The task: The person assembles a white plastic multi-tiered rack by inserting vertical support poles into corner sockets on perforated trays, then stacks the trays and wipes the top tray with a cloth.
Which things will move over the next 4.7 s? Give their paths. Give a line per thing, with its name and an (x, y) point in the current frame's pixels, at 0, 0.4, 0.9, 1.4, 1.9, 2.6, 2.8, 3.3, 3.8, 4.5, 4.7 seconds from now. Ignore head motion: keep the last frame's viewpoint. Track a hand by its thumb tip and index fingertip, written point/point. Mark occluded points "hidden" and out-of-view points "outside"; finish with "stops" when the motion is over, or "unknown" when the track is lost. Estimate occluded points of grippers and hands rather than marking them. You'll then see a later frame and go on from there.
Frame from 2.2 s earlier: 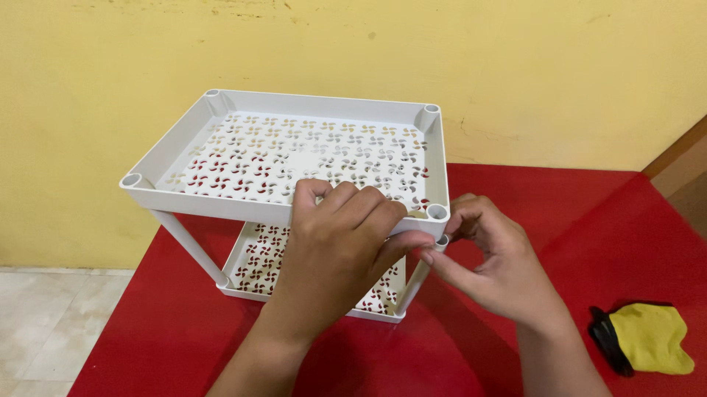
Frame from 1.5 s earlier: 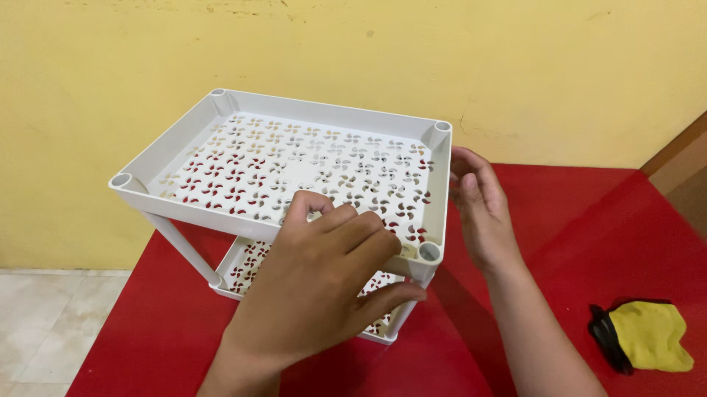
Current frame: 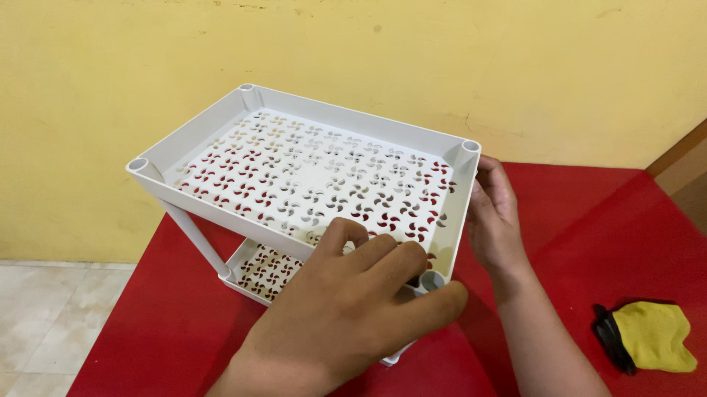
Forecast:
white perforated tray: (314, 179) (309, 180) (320, 176) (349, 177) (414, 176) (419, 178) (418, 179) (405, 181) (417, 181) stops
white rack base tray with upright poles: (309, 292) (303, 294) (321, 281) (326, 282) (374, 285) (364, 288) (358, 284) (372, 285) (391, 282) stops
white plastic support pole: hidden hidden (396, 312) (451, 282) (505, 270) (500, 250) (494, 244) (470, 256) (513, 257) (509, 255) (510, 253)
left hand: (426, 305)/(441, 296) (442, 314)/(451, 281) (259, 165)/(254, 126) (244, 244)/(233, 208) (324, 262)/(352, 230) (343, 278)/(365, 247) (338, 280)/(353, 243) (339, 277)/(362, 236) (334, 271)/(358, 244) (342, 270)/(361, 244) (343, 272)/(365, 246)
right hand: (470, 179)/(462, 162) (468, 179)/(472, 158) (391, 269)/(409, 236) (490, 245)/(498, 202) (521, 225)/(527, 186) (382, 270)/(389, 235) (398, 270)/(409, 264) (382, 298)/(384, 278) (373, 271)/(356, 268) (370, 273)/(348, 267) (374, 278)/(352, 264)

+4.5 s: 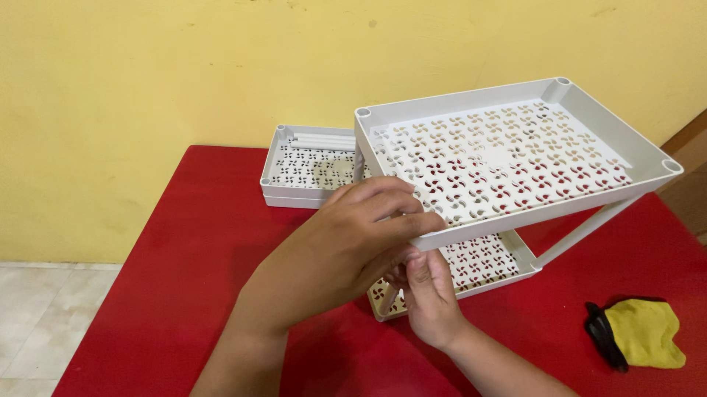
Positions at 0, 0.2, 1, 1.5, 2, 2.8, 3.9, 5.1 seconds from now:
white perforated tray: (498, 158) (498, 156) (489, 153) (489, 153) (496, 153) (501, 149) (526, 143) (525, 150)
white rack base tray with upright poles: (451, 265) (452, 264) (447, 258) (447, 260) (428, 261) (432, 252) (461, 250) (460, 258)
white plastic support pole: (583, 232) (585, 229) (574, 217) (575, 217) (576, 227) hidden hidden hidden
left hand: (414, 251)/(436, 224) (416, 253)/(439, 226) (423, 250)/(454, 215) (428, 247)/(461, 216) (383, 195)/(412, 155) (374, 182)/(390, 138) (462, 232)/(445, 180) (449, 228)/(457, 225)
right hand: (420, 258)/(390, 254) (425, 262)/(394, 250) (431, 257)/(396, 272) (448, 255)/(408, 275) (442, 261)/(446, 271) (495, 273)/(519, 219) (591, 256)/(622, 193) (464, 239)/(458, 205)

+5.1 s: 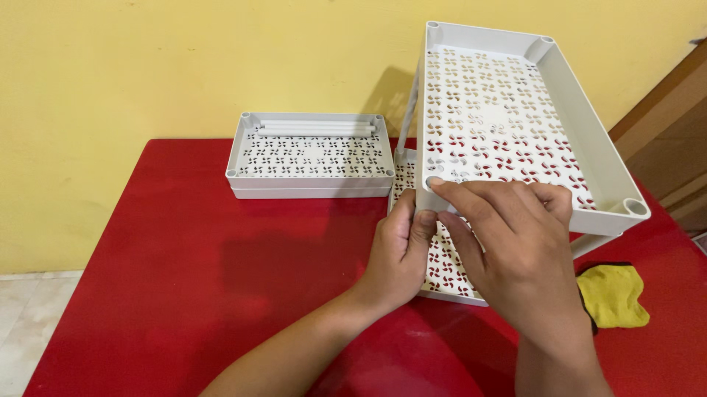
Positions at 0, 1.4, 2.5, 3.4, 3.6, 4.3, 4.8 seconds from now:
white perforated tray: (503, 124) (481, 128) (449, 141) (365, 158) (379, 156) (387, 150) (389, 145)
white rack base tray with upright poles: (442, 237) (420, 235) (419, 253) (363, 278) (374, 276) (367, 273) (371, 271)
white plastic support pole: hidden hidden (535, 194) (471, 306) (480, 306) (469, 304) (477, 300)
left hand: (430, 208)/(438, 205) (355, 165)/(372, 175) (402, 268)/(398, 220) (413, 284)/(425, 238) (446, 274)/(453, 242) (456, 273)/(454, 242) (461, 259)/(461, 216)
right hand: (445, 218)/(438, 184) (584, 197)/(625, 159) (572, 159)/(590, 130) (549, 291)/(538, 245) (565, 166)/(570, 137) (518, 156)/(491, 140) (521, 141)/(506, 122)

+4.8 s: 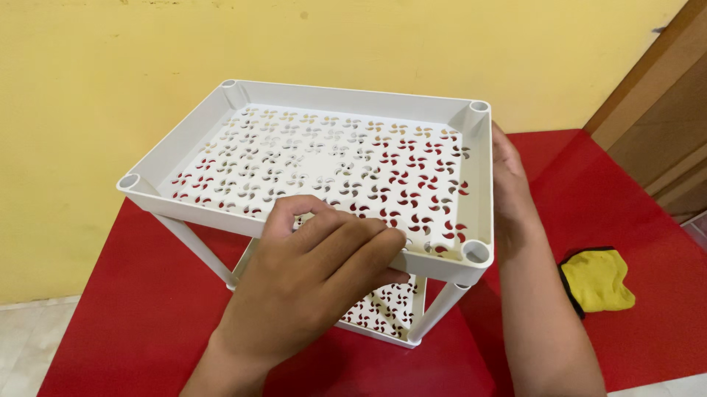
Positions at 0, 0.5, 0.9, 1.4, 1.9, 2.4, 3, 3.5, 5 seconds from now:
white perforated tray: (320, 169) (321, 171) (341, 167) (365, 160) (365, 156) (374, 145) (373, 141) (384, 147) (394, 183)
white rack base tray with upright poles: (334, 289) (314, 291) (330, 287) (326, 276) (325, 274) (328, 271) (328, 270) (329, 272) (342, 291)
white plastic support pole: (437, 311) (431, 307) (431, 307) (462, 268) (455, 274) (456, 270) (447, 274) (434, 274) (434, 274)
left hand: (404, 275)/(396, 234) (417, 269)/(400, 227) (352, 249)/(341, 199) (226, 246)/(201, 167) (218, 249)/(212, 189) (212, 214)/(221, 164) (198, 189)/(223, 138) (203, 226)/(225, 135) (225, 151)/(248, 134)
right hand: (480, 143)/(466, 124) (490, 220)/(479, 187) (498, 234)/(508, 203) (529, 200)/(531, 186) (528, 200)/(526, 184) (533, 186)/(535, 173) (532, 178)/(535, 169) (541, 180)/(546, 166) (412, 259)/(422, 238)

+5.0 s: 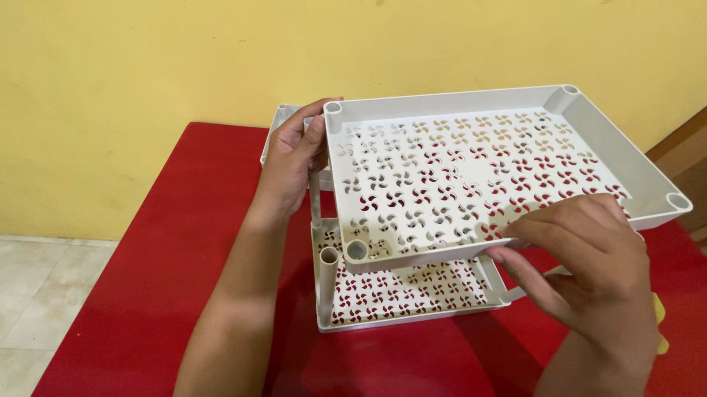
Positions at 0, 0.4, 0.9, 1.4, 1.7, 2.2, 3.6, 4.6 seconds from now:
white perforated tray: (479, 174) (468, 189) (452, 236) (444, 238) (451, 217) (592, 106) (535, 202) (522, 202)
white rack base tray with upright poles: (404, 270) (405, 272) (407, 275) (411, 278) (401, 271) (386, 258) (381, 267) (380, 264)
left hand: (322, 114)/(341, 103) (329, 119)/(344, 120) (333, 122)/(346, 127) (351, 140)/(356, 153) (328, 130)/(337, 147) (321, 157)/(315, 154) (297, 228)/(295, 222) (281, 210)/(271, 189)
right hand: (494, 249)/(515, 230) (520, 254)/(518, 225) (630, 207)/(609, 170) (526, 220)/(532, 215) (552, 199)/(551, 189) (640, 177)/(641, 165) (588, 253)/(619, 237) (495, 237)/(496, 232)

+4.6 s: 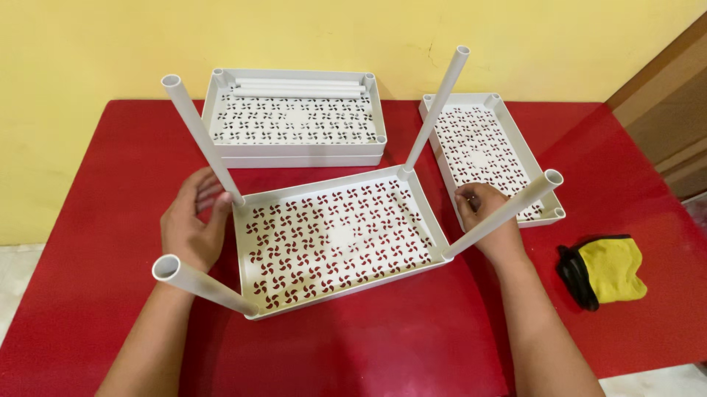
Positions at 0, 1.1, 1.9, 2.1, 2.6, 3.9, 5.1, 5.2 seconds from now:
white rack base tray with upright poles: (341, 237) (322, 225) (314, 221) (312, 224) (315, 223) stops
white plastic support pole: (500, 216) (473, 225) (444, 199) (443, 192) (459, 199) (473, 214) stops
left hand: (225, 191)/(211, 168) (280, 265)/(269, 253) (381, 263)/(374, 238) (382, 258)/(374, 237) (381, 261)/(384, 238) (395, 269)/(381, 250) stops
right hand: (459, 197)/(459, 191) (418, 272)/(422, 250) (414, 229)/(407, 225) (418, 223)/(408, 220) (425, 221)/(421, 235) (416, 265)/(424, 248) (420, 264)/(428, 251) (422, 259)/(426, 251)

